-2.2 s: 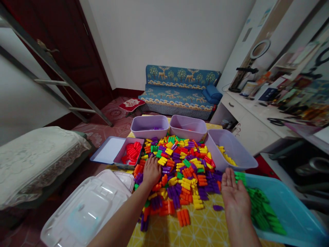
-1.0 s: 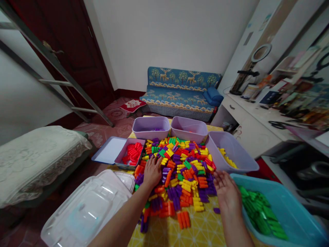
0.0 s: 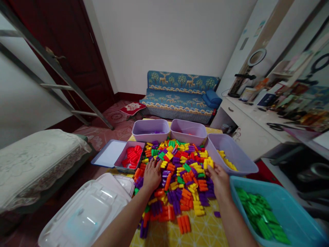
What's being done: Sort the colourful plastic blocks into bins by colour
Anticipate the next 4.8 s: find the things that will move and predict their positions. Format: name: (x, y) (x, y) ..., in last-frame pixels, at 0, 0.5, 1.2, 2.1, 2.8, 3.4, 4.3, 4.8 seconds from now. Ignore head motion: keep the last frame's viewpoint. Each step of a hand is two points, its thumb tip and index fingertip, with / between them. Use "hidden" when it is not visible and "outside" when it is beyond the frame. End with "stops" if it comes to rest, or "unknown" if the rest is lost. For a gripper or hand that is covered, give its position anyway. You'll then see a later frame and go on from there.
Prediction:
right hand: (207, 165)/(209, 163) (197, 163)/(199, 160) (177, 174)/(175, 169) (184, 176)/(183, 174) unknown

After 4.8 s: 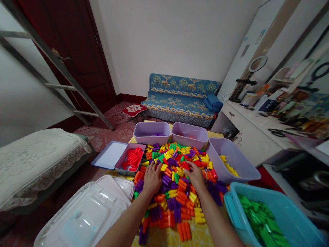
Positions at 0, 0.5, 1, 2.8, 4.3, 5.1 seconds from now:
right hand: (185, 167)/(186, 162) (188, 163)/(188, 165) (184, 169)/(189, 167) (157, 168)/(154, 162) (219, 161)/(220, 162) (204, 163)/(203, 159)

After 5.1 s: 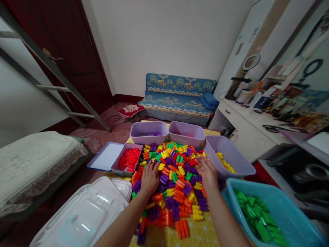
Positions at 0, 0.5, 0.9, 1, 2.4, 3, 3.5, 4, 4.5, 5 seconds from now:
right hand: (200, 160)/(199, 157) (166, 165)/(162, 157) (180, 169)/(178, 160) (182, 172)/(181, 163) (178, 162)/(179, 160) (191, 169)/(191, 169) (189, 168)/(190, 168) stops

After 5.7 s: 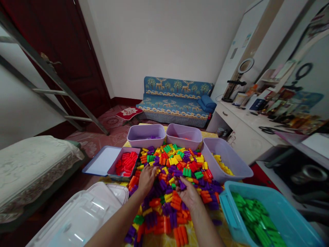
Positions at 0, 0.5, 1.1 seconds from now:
purple plastic block: (182, 184) (175, 175) (147, 135)
left hand: (156, 169)/(159, 168) (171, 176)/(174, 170) (148, 135)/(146, 133)

